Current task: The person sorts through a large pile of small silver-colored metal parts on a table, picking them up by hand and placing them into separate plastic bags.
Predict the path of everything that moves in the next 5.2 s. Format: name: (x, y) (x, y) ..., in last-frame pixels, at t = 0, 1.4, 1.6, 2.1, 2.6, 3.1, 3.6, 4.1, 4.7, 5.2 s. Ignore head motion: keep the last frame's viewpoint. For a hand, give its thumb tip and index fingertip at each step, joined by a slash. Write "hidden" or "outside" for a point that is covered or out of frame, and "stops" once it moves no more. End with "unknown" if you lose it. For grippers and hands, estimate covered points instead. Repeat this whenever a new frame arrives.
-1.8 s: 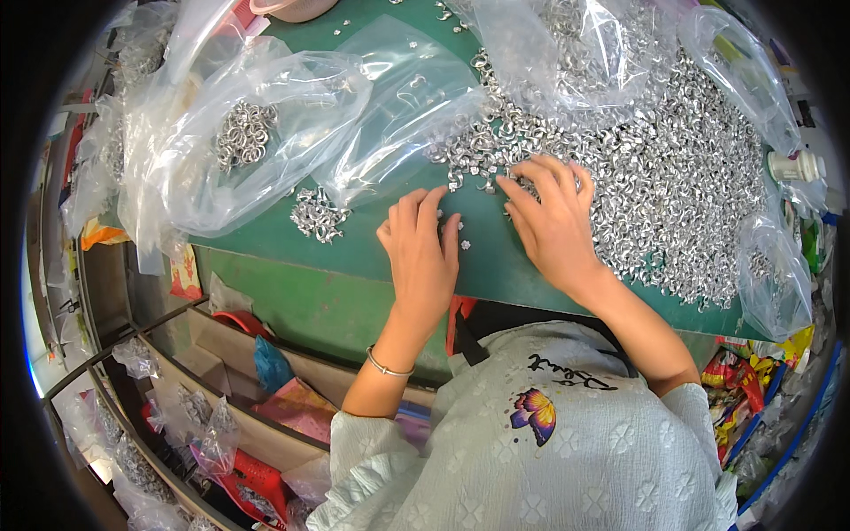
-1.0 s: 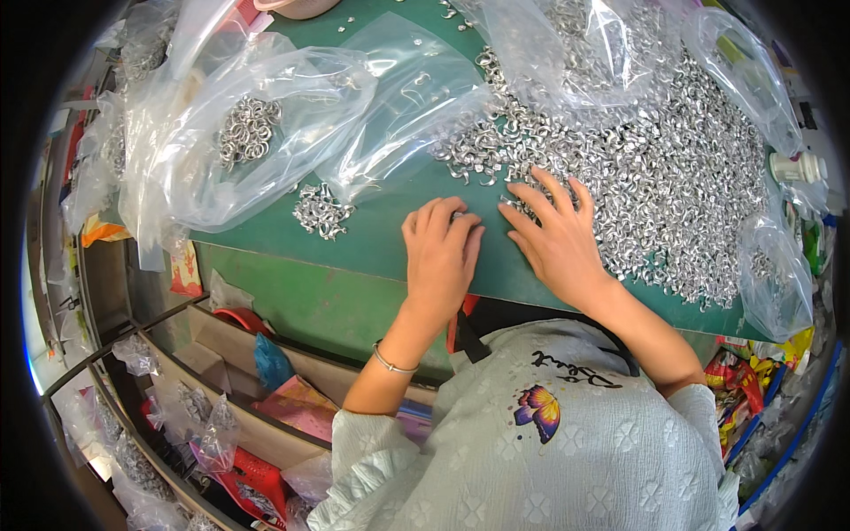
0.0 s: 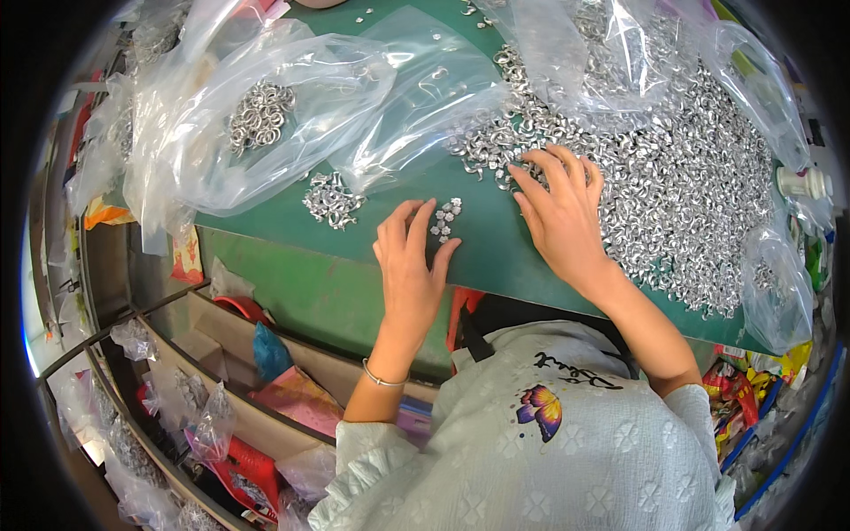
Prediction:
bunch of flower-shaped silver parts: (445, 219) (463, 215) (468, 216) (480, 230) stops
left hand: (448, 240)/(434, 205) (483, 225)/(485, 208) (468, 238)/(481, 223) (469, 196)/(462, 172) (452, 200)/(449, 189) (451, 205)/(444, 172) (447, 200)/(446, 186) (477, 182)/(483, 168) (522, 268)/(528, 259) (535, 270)/(539, 241)
right hand: (520, 201)/(517, 177) (513, 199)/(508, 171) (530, 222)/(526, 197) (515, 181)/(515, 162) (524, 184)/(527, 173) (523, 193)/(524, 172) (488, 186)/(484, 167) (555, 227)/(549, 213) (558, 261)/(557, 247) (566, 251)/(567, 238)

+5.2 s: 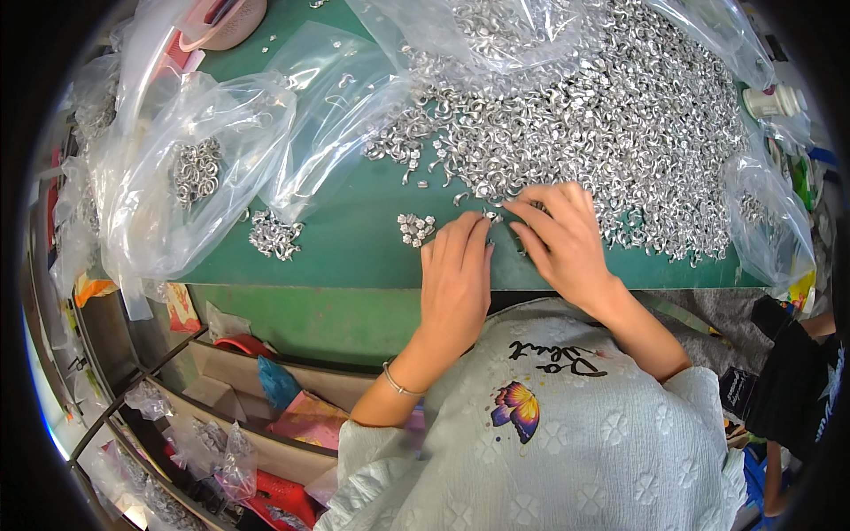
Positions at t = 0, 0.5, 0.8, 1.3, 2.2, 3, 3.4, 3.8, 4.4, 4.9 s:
curved silver part: hidden hidden hidden hidden hidden (370, 247) (364, 225) stops
bunch of curved silver parts: (493, 216) (516, 248) (517, 248) (520, 250) (518, 254) stops
left hand: (489, 256)/(486, 225) (500, 268)/(506, 241) (494, 256)/(499, 233) (500, 257)/(505, 238) (490, 245)/(500, 207) (365, 247)/(362, 227) (366, 242)/(362, 218) (403, 184)/(398, 176) (466, 216)/(460, 201) (486, 253)/(489, 239)
right hand: (519, 228)/(516, 214) (533, 262)/(525, 241) (542, 255)/(531, 235) (560, 254)/(557, 238) (551, 255)/(548, 241) (414, 240)/(405, 224) (453, 191)/(439, 180) (494, 174)/(485, 159) (500, 212)/(502, 204) (542, 254)/(525, 241)

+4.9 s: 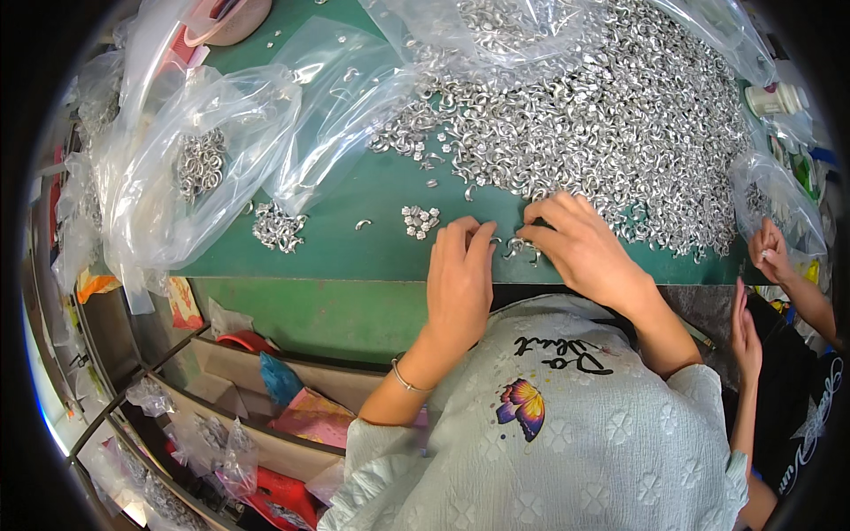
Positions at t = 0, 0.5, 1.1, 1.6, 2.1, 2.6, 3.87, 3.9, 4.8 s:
curved silver part: (495, 240) (372, 216) (365, 226) stops
left hand: (490, 246)/(492, 231) (369, 224)/(365, 211) (486, 235)/(481, 213) (480, 227)/(484, 214) (480, 240)/(488, 209) (481, 253)/(482, 222) (518, 290)/(532, 297) (513, 286)/(529, 288) (484, 235)/(487, 216)
right hand: (545, 247)/(529, 234) (507, 209)/(486, 187) (526, 198)/(518, 182) (523, 221)/(518, 208) (563, 237)/(559, 221) (549, 258)/(545, 224) (494, 214)/(506, 148) (483, 216)/(491, 148) (515, 242)/(513, 203)

